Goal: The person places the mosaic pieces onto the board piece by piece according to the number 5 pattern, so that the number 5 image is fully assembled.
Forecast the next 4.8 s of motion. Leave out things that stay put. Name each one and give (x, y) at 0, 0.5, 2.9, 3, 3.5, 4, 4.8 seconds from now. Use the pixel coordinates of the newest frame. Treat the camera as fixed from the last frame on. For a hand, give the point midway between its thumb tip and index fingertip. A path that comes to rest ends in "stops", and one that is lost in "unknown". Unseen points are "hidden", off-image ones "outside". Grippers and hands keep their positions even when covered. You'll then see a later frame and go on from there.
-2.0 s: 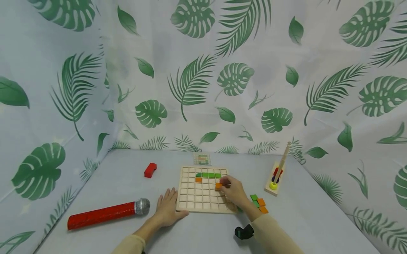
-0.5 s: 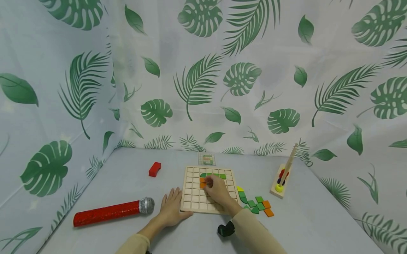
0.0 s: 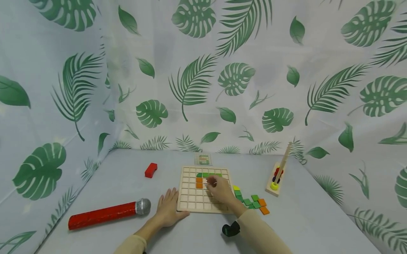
orange square tile: (265, 210) (265, 210) (269, 209) (269, 209) (268, 205) (254, 197) (236, 190)
right hand: (213, 182) (233, 183) (277, 207) (276, 206) (275, 203) (261, 195) (243, 189)

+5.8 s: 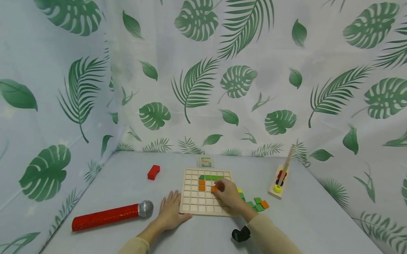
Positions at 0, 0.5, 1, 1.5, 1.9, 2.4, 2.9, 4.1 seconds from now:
right hand: (222, 187) (216, 186) (216, 185) (224, 185) (237, 187) (252, 190) (266, 195) (275, 207)

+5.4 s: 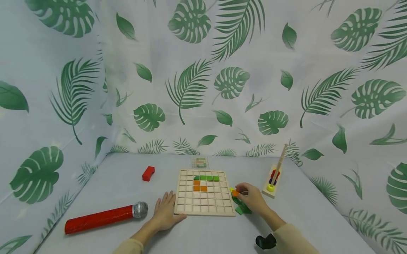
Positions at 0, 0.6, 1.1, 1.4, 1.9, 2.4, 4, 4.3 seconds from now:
orange square tile: (235, 193) (222, 191) (212, 189) stops
right hand: (242, 191) (229, 187) (220, 186) (219, 186) (219, 186) (236, 182) (237, 185) (238, 184)

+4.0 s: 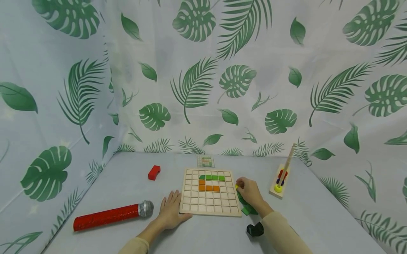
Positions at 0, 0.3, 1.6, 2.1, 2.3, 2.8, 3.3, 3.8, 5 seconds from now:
yellow curved tile: (238, 187) (238, 187) (224, 188) stops
right hand: (243, 185) (244, 185) (230, 186) (229, 186) (229, 186) (243, 185) (253, 189) (265, 191) (265, 202)

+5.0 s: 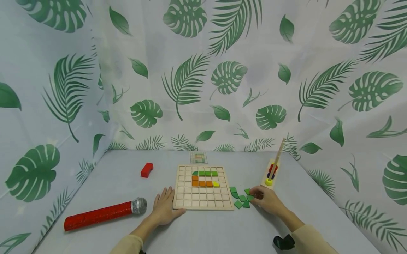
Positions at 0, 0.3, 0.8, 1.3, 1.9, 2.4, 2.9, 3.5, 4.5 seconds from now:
green square tile: (251, 198) (250, 195) (239, 190) (225, 188) (218, 190) stops
right hand: (256, 196) (256, 193) (245, 187) (232, 186) (224, 188) (224, 187) (229, 183) (244, 185) (249, 194)

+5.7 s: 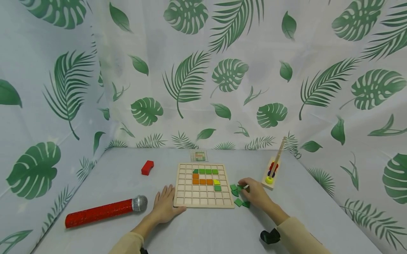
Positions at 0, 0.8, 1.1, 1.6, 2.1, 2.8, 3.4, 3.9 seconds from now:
green square tile: (240, 188) (224, 190) (220, 193) stops
right hand: (246, 186) (231, 189) (226, 191) (225, 191) (240, 182) (239, 190) stops

